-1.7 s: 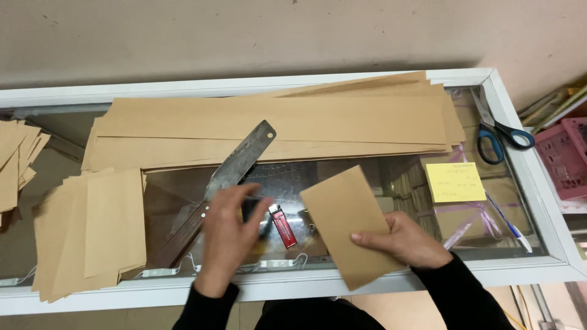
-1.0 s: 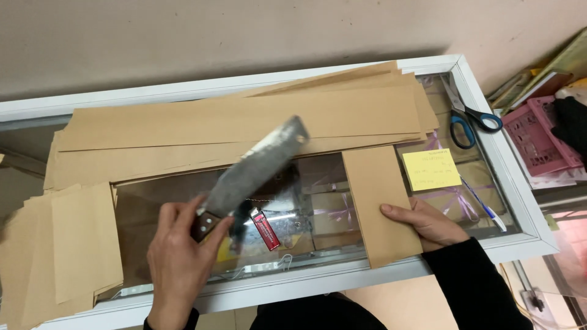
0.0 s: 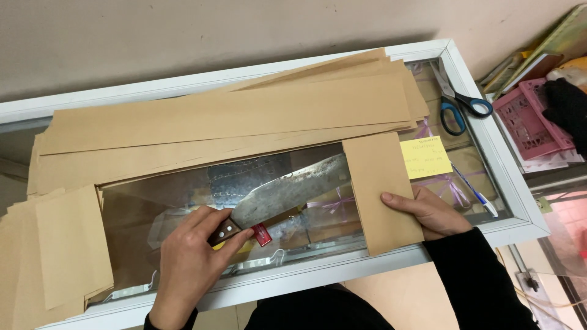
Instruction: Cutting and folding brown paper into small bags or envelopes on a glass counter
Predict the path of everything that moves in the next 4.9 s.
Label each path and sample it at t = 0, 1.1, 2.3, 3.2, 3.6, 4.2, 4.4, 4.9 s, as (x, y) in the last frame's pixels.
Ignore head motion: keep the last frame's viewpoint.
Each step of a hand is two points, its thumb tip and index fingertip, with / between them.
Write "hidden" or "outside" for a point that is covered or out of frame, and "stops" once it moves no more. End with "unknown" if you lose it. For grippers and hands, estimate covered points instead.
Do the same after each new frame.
large knife with wooden handle: (257, 209) (298, 204) (290, 209) (292, 215) (264, 218) (287, 214) (263, 212) (172, 241)
small folded brown paper: (382, 193) (359, 216) (359, 222) (352, 232) (359, 235) (353, 244) (352, 244) (345, 203)
left hand: (251, 233)/(232, 215) (297, 222)/(279, 203) (286, 229)/(270, 205) (293, 233)/(277, 210) (257, 238)/(243, 214) (285, 237)/(268, 212) (263, 232)/(245, 210) (171, 268)/(148, 255)
right hand: (385, 197)/(373, 196) (363, 224)/(357, 227) (363, 230)/(353, 231) (359, 240)/(349, 238) (366, 244)/(358, 246) (360, 253)/(351, 252) (361, 254)/(356, 256) (347, 209)/(342, 199)

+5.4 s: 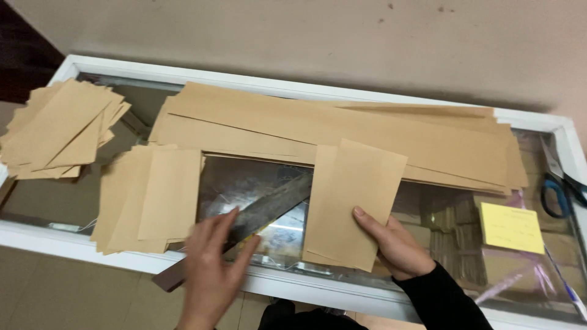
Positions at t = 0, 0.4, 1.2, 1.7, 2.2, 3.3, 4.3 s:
small folded brown paper: (353, 205) (282, 189) (165, 198) (140, 198) stops
long brown paper strip: (335, 138) (335, 138) (335, 138) (335, 138) (352, 127) (385, 187) (284, 177)
left hand: (256, 241)/(239, 209) (235, 216)/(212, 177) (157, 218)/(150, 204) (268, 230)/(266, 214) (342, 236)/(337, 218) (404, 196)/(409, 200) (264, 144)/(253, 135)
right hand: (358, 212)/(348, 203) (307, 208)/(292, 212) (352, 151)/(362, 132) (483, 156)/(522, 155) (504, 158)/(512, 169) (553, 270)/(543, 267) (475, 256)/(465, 264)

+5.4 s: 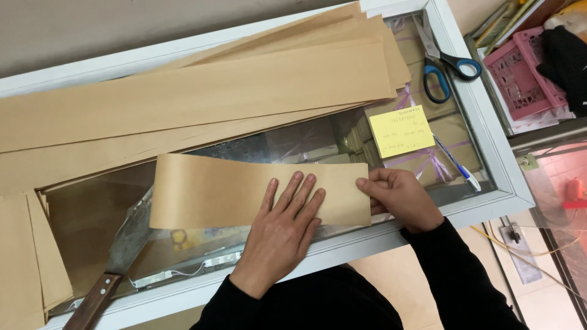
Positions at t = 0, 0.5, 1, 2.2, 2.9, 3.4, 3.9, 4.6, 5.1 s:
red lighter: (193, 216) (193, 216) (193, 216) (193, 216) (193, 216) (193, 216) (193, 216) (193, 216) (179, 206)
long brown paper strip: (260, 193) (259, 193) (258, 193) (278, 192) (352, 195) (351, 193) (349, 196) (348, 193) (342, 190)
left hand: (320, 220)/(324, 191) (321, 220)/(326, 192) (321, 220)/(326, 192) (335, 220)/(337, 194) (310, 222)/(309, 184) (257, 221)/(255, 185) (252, 225)/(252, 187) (250, 224)/(249, 186) (195, 222)/(180, 199)
right hand: (358, 181)/(359, 189) (359, 182)/(364, 191) (359, 182)/(364, 192) (378, 183)/(381, 189) (441, 183)/(446, 194) (445, 180)/(444, 188) (444, 179)/(449, 188) (267, 216)/(265, 188) (256, 221)/(254, 189)

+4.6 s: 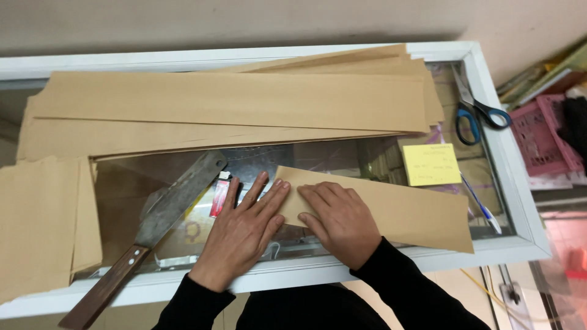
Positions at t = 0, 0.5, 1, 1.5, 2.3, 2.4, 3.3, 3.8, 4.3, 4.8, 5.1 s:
red lighter: (220, 195) (223, 190) (248, 188) (265, 181) (270, 167) (269, 174) (240, 217) hidden hidden hidden hidden
long brown paper strip: (374, 210) (368, 206) (368, 206) (368, 205) (367, 206) (367, 206) (369, 209) (368, 227) (368, 244) (356, 241) (337, 231)
left hand: (283, 220)/(288, 184) (229, 210)/(221, 186) (252, 195)/(247, 179) (263, 184)/(270, 176) (270, 178)/(264, 172) (268, 185)/(264, 179) (241, 232)/(236, 193) (253, 213)/(247, 186) (283, 201)/(276, 195) (273, 198)/(274, 206) (232, 206)/(238, 208)
right hand: (298, 216)/(300, 190) (287, 219)/(289, 190) (277, 230)/(281, 194) (275, 229)/(280, 193) (277, 227)/(280, 193) (278, 230)/(280, 194) (309, 211)/(315, 176) (318, 224)/(340, 173) (324, 227)/(347, 178) (327, 220)/(337, 223) (318, 220)/(317, 225)

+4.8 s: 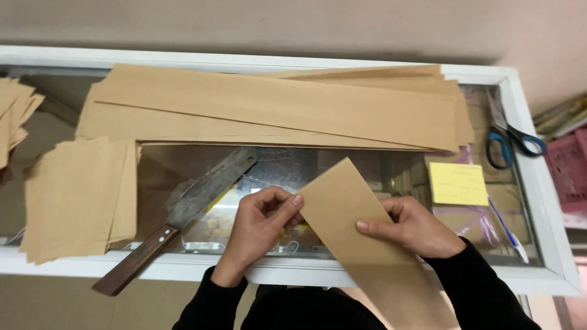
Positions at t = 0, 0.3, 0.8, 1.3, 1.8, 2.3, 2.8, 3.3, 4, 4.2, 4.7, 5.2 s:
large knife with wooden handle: (183, 215) (183, 215) (185, 215) (241, 213) (262, 204) (264, 201) (305, 191) (312, 191) (319, 199) (319, 197) (290, 205) (307, 203)
long brown paper strip: (378, 249) (359, 239) (371, 227) (397, 229) (408, 236) (410, 235) (393, 232) (399, 237) (398, 240) (399, 243) (406, 241) (398, 240)
left hand: (301, 199)/(300, 207) (262, 202)/(266, 205) (182, 240)/(163, 210) (235, 238)/(223, 210) (256, 226)/(245, 199) (257, 222)/(246, 197) (303, 210)/(289, 184) (309, 210)/(296, 185) (314, 218)/(302, 194) (315, 217)/(305, 193) (284, 227)/(271, 201) (302, 220)/(291, 192)
right hand: (351, 226)/(360, 230) (342, 226)/(339, 231) (359, 202)/(353, 206) (392, 193)/(381, 196) (405, 201)/(395, 205) (411, 200)/(399, 204) (388, 207)/(378, 210) (392, 215)/(382, 218) (388, 222)/(376, 223) (388, 225)/(376, 226) (396, 226)/(388, 228) (390, 233)/(379, 233)

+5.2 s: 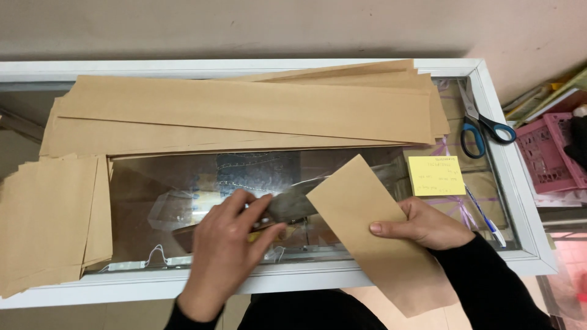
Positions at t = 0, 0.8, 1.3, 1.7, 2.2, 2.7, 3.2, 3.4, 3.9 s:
large knife with wooden handle: (288, 207) (293, 209) (294, 211) (273, 209) (164, 192) (160, 196) stops
long brown paper strip: (382, 237) (380, 241) (379, 244) (381, 248) (370, 221) (373, 178) (313, 196) (287, 183) (325, 202)
left hand: (283, 226)/(270, 198) (291, 227)/(277, 201) (288, 232)/(275, 206) (269, 229)/(255, 201) (171, 211)/(146, 200) (229, 209)/(219, 183) (244, 169)/(254, 178) (208, 171)/(215, 181) (297, 209)/(300, 169)
right hand: (374, 230)/(363, 230) (372, 242)/(367, 246) (372, 247)/(364, 250) (372, 246)/(368, 250) (334, 184)/(349, 182) (360, 129)/(369, 149) (355, 203)/(350, 202) (381, 226)/(372, 220) (366, 207)/(361, 219)

